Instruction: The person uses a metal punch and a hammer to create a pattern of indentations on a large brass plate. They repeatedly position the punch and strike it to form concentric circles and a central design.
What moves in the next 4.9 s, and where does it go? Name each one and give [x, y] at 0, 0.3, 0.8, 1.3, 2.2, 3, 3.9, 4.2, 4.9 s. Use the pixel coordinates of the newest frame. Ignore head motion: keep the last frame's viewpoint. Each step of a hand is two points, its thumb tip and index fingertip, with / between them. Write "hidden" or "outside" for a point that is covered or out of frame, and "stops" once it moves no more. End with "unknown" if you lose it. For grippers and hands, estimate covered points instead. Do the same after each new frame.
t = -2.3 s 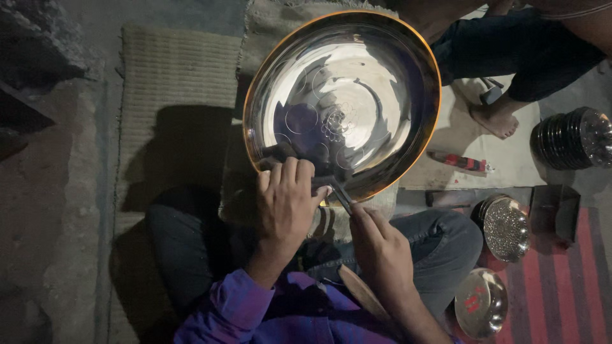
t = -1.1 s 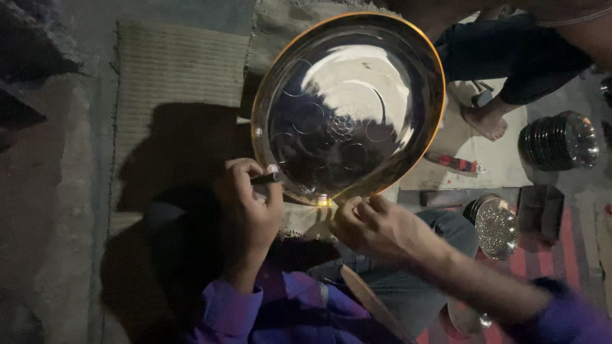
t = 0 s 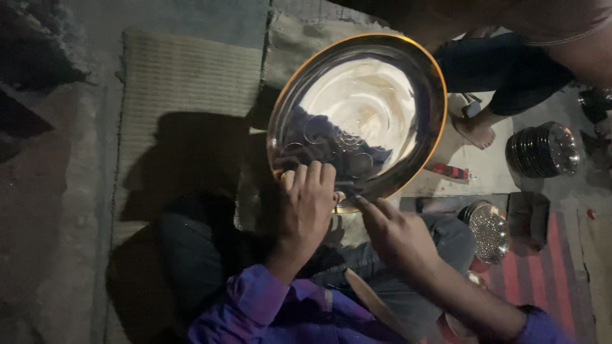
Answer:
large shiny brass plate: [357, 122] [357, 118] [357, 119] [355, 119] [352, 115] [359, 113] [359, 115] [363, 118] [372, 108]
two-pronged metal divider: [354, 196] [355, 198] [348, 204] [343, 198] [349, 183] [360, 196] [357, 204] [385, 196] [376, 208]
short dark metal punch: [340, 186] [341, 184] [309, 192] [275, 187] [278, 185] [274, 188] [278, 190] [273, 170] [346, 192]
left hand: [339, 193]/[327, 179] [340, 188]/[328, 176] [316, 188]/[300, 182] [283, 173]/[270, 175] [281, 173]/[268, 168] [281, 179]/[261, 151] [283, 180]/[266, 154] [278, 167]/[259, 129] [351, 204]/[339, 181]
right hand: [369, 223]/[359, 197] [375, 232]/[360, 198] [368, 235]/[352, 219] [361, 218]/[362, 219] [371, 193]/[353, 183] [363, 213]/[371, 193] [367, 208]/[360, 215] [399, 208]/[387, 213] [390, 235]/[395, 216]

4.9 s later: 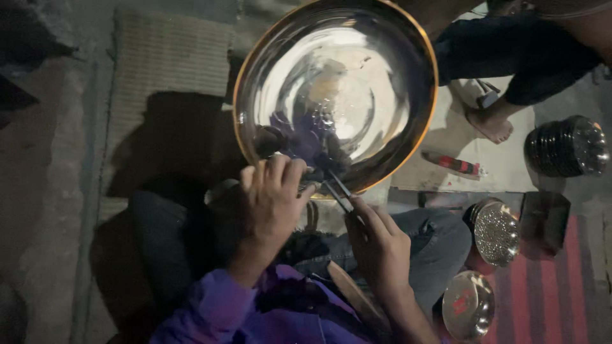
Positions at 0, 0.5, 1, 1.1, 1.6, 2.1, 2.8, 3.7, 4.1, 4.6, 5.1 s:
large shiny brass plate: [336, 97] [334, 97] [334, 94] [333, 93] [322, 91] [313, 89] [317, 92] [317, 89] [319, 90] [333, 91] [329, 89]
two-pronged metal divider: [338, 192] [328, 187] [324, 187] [321, 185] [317, 186] [305, 174] [326, 163] [323, 179] [342, 185] [370, 216] [329, 180]
short dark metal punch: [311, 176] [305, 174] [303, 182] [291, 180] [239, 170] [232, 169] [236, 169] [237, 167] [234, 162] [248, 61] [304, 168]
left hand: [317, 188]/[303, 165] [314, 181]/[294, 163] [311, 184]/[294, 167] [290, 182]/[283, 170] [240, 160]/[237, 165] [236, 161]/[226, 152] [241, 163]/[232, 158] [242, 162]/[235, 155] [243, 160]/[230, 154] [241, 56]/[234, 31] [313, 178]/[296, 164]
right hand: [350, 218]/[355, 200] [342, 214]/[340, 195] [341, 215]/[330, 186] [335, 216]/[322, 193] [331, 204]/[338, 202] [318, 200]/[324, 196] [348, 188]/[328, 161] [329, 197]/[331, 196] [357, 185]/[341, 198] [370, 239]/[372, 218] [338, 211]/[338, 191]

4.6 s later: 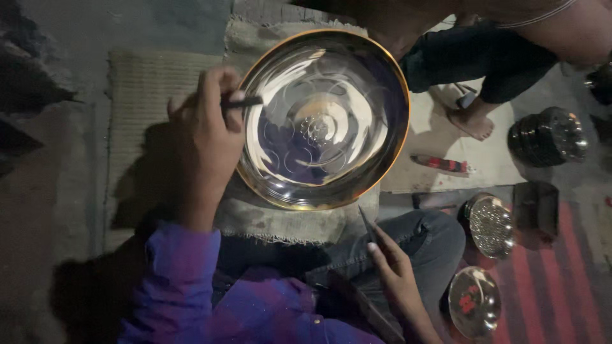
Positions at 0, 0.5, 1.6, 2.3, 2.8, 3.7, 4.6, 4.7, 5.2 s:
large shiny brass plate: [320, 119] [317, 116] [315, 118] [312, 120] [310, 119] [308, 115] [312, 115] [311, 116] [321, 117]
two-pronged metal divider: [369, 227] [326, 199] [317, 201] [317, 198] [309, 191] [329, 199] [329, 197] [329, 190] [358, 222]
short dark metal punch: [243, 102] [302, 190] [250, 192] [244, 190] [244, 191] [238, 188] [241, 187] [240, 186] [232, 144]
left hand: [237, 98]/[229, 79] [311, 198]/[294, 186] [255, 187]/[246, 187] [252, 189]/[241, 183] [250, 194]/[239, 185] [242, 184]/[235, 177] [247, 185]/[239, 184] [245, 183]/[235, 178] [238, 147]/[229, 137]
right hand: [372, 249]/[371, 230] [338, 227]/[336, 208] [328, 234]/[321, 217] [337, 212]/[334, 217] [325, 202]/[334, 204] [336, 219]/[336, 188] [342, 206]/[339, 206] [346, 211]/[350, 211] [361, 245]/[363, 214]

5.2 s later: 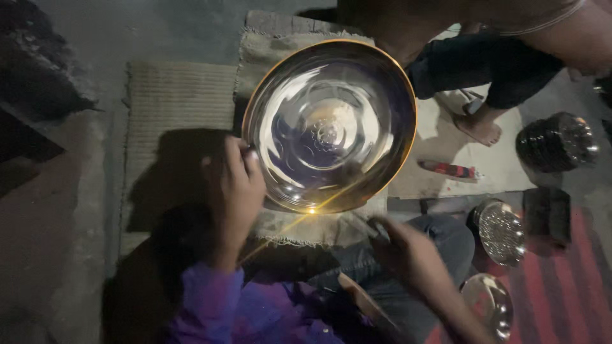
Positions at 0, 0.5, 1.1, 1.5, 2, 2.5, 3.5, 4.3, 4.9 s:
two-pronged metal divider: [365, 226] [353, 231] [324, 200] [324, 198] [315, 200] [317, 201] [326, 196] [323, 202] [317, 195]
short dark metal punch: [247, 151] [283, 184] [302, 192] [302, 191] [243, 189] [240, 179] [303, 187] [237, 194] [244, 192]
left hand: [252, 154]/[244, 145] [296, 183]/[278, 173] [312, 199]/[287, 179] [311, 198]/[287, 178] [256, 179]/[244, 182] [249, 175]/[244, 176] [310, 190]/[288, 169] [257, 192]/[249, 188] [254, 195]/[249, 185]
right hand: [368, 248]/[370, 218] [360, 250]/[365, 228] [337, 226]/[336, 209] [336, 225]/[335, 209] [328, 236]/[318, 221] [338, 229]/[336, 218] [337, 214]/[336, 202] [348, 224]/[334, 217] [338, 214]/[335, 205]

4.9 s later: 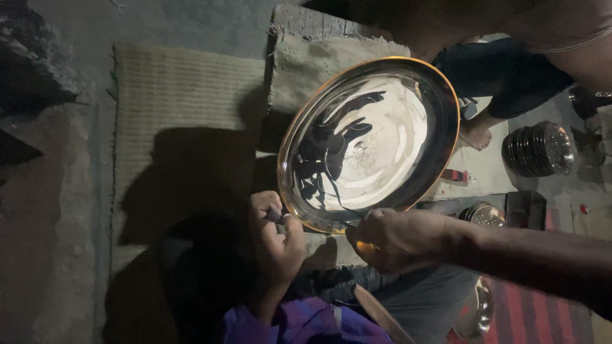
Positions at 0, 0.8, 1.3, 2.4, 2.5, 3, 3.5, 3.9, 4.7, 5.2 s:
two-pronged metal divider: [351, 219] [345, 220] [345, 216] [353, 216] [349, 215] [347, 227] [391, 214] [429, 202] [410, 218] [396, 216]
short dark metal punch: [275, 217] [278, 217] [278, 217] [271, 217] [270, 218] [273, 217] [264, 198] [261, 164] [350, 208] [318, 212]
left hand: [285, 219]/[283, 210] [286, 217]/[286, 210] [286, 217]/[283, 207] [284, 221]/[278, 212] [282, 221]/[279, 213] [280, 221]/[277, 211] [284, 194]/[270, 186] [276, 170]/[264, 154] [363, 216]/[345, 196] [345, 223]/[313, 208]
right hand: [373, 240]/[372, 232] [365, 241]/[364, 239] [358, 240]/[355, 226] [363, 242]/[369, 219] [361, 243]/[366, 230] [360, 227]/[354, 240] [361, 232]/[365, 224] [411, 208]/[423, 199] [408, 243]/[415, 209] [410, 239]/[416, 223]

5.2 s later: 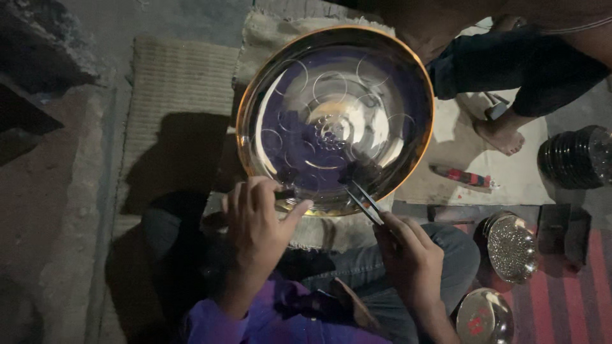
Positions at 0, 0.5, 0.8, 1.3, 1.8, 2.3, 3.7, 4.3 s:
two-pronged metal divider: [365, 204] [355, 213] [347, 212] [342, 213] [341, 211] [337, 209] [315, 203] [323, 199]
short dark metal punch: [284, 194] [247, 166] [319, 204] [321, 202] [321, 201] [295, 201] [234, 188] [237, 189]
left hand: [313, 208]/[279, 188] [265, 173]/[241, 162] [324, 211]/[312, 187] [327, 207]/[315, 183] [325, 206]/[314, 183] [309, 208]/[289, 190] [258, 184]/[239, 186] [260, 185]/[242, 187]
right hand: [379, 229]/[384, 212] [369, 237]/[372, 222] [361, 242]/[360, 223] [356, 243]/[353, 224] [353, 241]/[351, 221] [364, 240]/[345, 213] [338, 222]/[347, 220] [350, 207]/[332, 202]

